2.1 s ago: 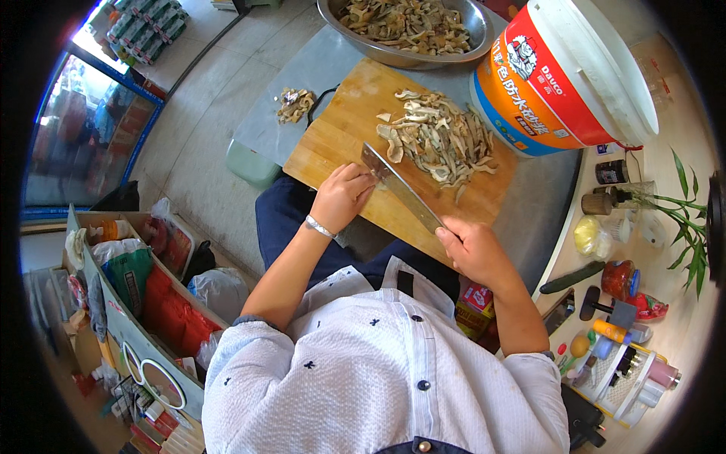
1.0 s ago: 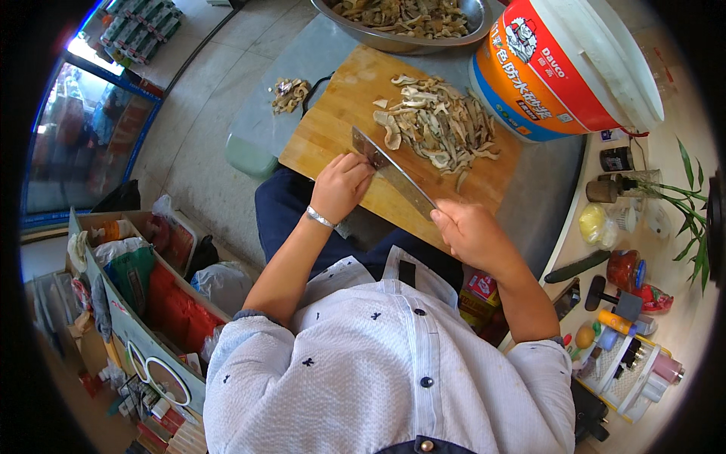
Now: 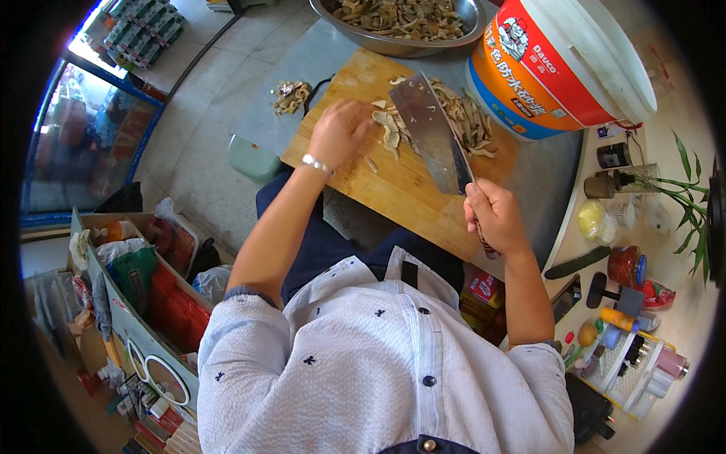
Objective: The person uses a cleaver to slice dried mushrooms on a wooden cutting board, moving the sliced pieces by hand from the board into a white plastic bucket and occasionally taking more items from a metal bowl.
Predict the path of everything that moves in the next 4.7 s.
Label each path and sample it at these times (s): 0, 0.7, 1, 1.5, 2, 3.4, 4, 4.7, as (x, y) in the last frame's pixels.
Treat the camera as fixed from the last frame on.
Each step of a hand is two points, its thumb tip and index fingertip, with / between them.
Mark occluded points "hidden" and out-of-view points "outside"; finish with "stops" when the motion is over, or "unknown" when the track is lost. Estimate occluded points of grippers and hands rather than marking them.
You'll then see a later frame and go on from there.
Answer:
steel cleaver: (434, 138) (434, 173) (451, 186) (435, 160) (432, 159) (430, 154) (412, 150) (405, 142)
curled tan mushroom piece: (389, 133) (383, 125) (388, 126) (379, 127) (382, 143) (397, 151) (385, 152) (386, 154)
left hand: (371, 127)/(369, 115) (380, 132)/(375, 122) (379, 130)/(379, 125) (375, 125)/(372, 119) (380, 159)/(379, 145) (388, 163)/(403, 145) (382, 169)/(387, 161) (380, 161)/(382, 148)
right hand: (468, 186)/(468, 210) (473, 211)/(470, 233) (485, 227)/(483, 248) (463, 193)/(464, 213) (461, 200)/(466, 220) (462, 193)/(467, 208) (450, 185)/(444, 178) (448, 176)/(446, 177)

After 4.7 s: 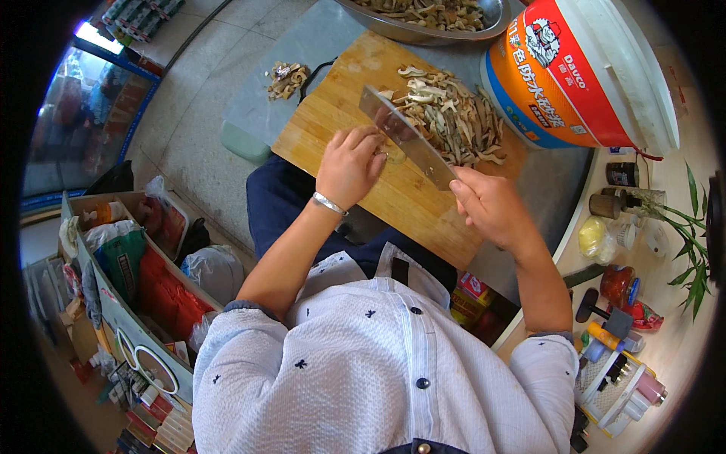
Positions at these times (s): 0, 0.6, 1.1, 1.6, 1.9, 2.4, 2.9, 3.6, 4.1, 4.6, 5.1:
steel cleaver: (410, 141) (416, 158) (414, 136) (404, 158) (412, 132) (447, 156) (435, 159) (427, 156) (423, 154) (494, 149) (379, 183)
curled tan mushroom piece: (387, 149) (379, 148) (376, 148) (371, 150) (376, 148) hidden hidden hidden hidden hidden hidden
small mushroom stem piece: hidden hidden hidden hidden hidden (413, 151) (405, 146) (401, 143) (399, 143) (375, 151) hidden
left hand: (380, 156)/(383, 142) (374, 155)/(376, 137) (366, 148)/(369, 141) (367, 149)/(368, 143) (370, 149)/(371, 142) (399, 161)/(407, 154) (394, 155)/(403, 150) (395, 152)/(397, 148) (395, 152)/(395, 149) (368, 154)/(372, 138) (321, 30)/(322, 27)
right hand: (453, 183)/(450, 182) (448, 200)/(448, 223) (439, 184)/(441, 202) (438, 199)/(446, 218) (442, 179)/(443, 199) (477, 205)/(474, 226) (465, 206)/(464, 226) (455, 200)/(451, 218) (449, 195)/(445, 215) (515, 201)/(502, 222) (414, 222)/(419, 241)

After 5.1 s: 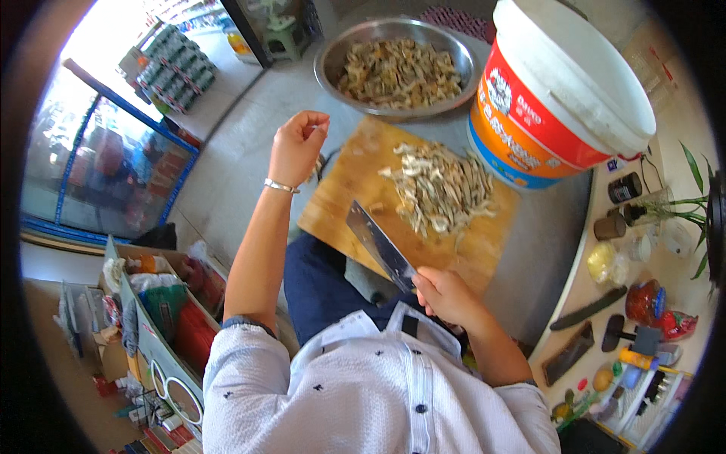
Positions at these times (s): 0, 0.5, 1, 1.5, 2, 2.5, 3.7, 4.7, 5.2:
steel cleaver: (383, 247) (433, 217) (432, 225) (435, 218) (435, 218) (430, 217) (431, 225) (424, 224) (397, 210)
broad tan mushroom piece: hidden hidden (374, 63) (391, 166) (381, 199) (389, 201) (389, 201) (380, 203) (382, 202)
left hand: (323, 126)/(324, 122) (353, 70)/(352, 69) (368, 71)/(368, 64) (393, 170)/(389, 176) (388, 206)/(382, 188) (393, 217)/(393, 201) (390, 199)/(383, 185) (355, 209)/(369, 196) (374, 207)/(382, 200)
right hand: (415, 278)/(422, 294) (456, 259)/(461, 271) (459, 262)/(459, 274) (462, 251)/(466, 268) (455, 252)/(458, 260) (453, 252)/(456, 265) (452, 273)/(458, 277) (451, 267)/(454, 280) (431, 243)/(436, 243)

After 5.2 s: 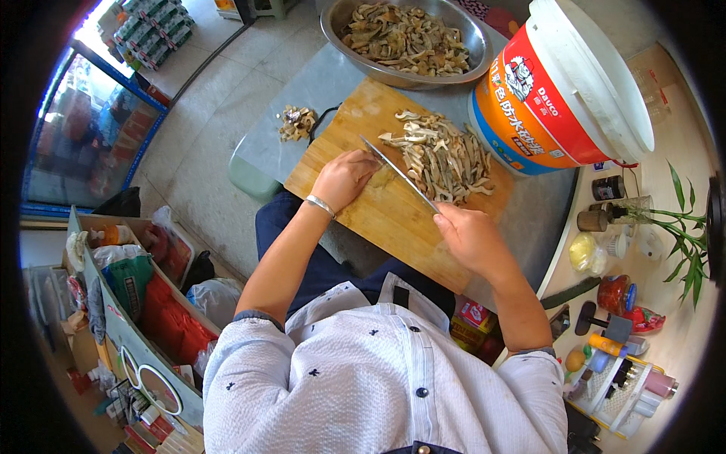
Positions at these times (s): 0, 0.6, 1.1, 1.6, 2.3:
steel cleaver: (403, 178) (404, 172) (402, 167) stops
right hand: (437, 216)/(439, 217) (435, 210)/(441, 217) (429, 206)/(435, 218) (424, 197)/(429, 215) (423, 198)/(427, 216)

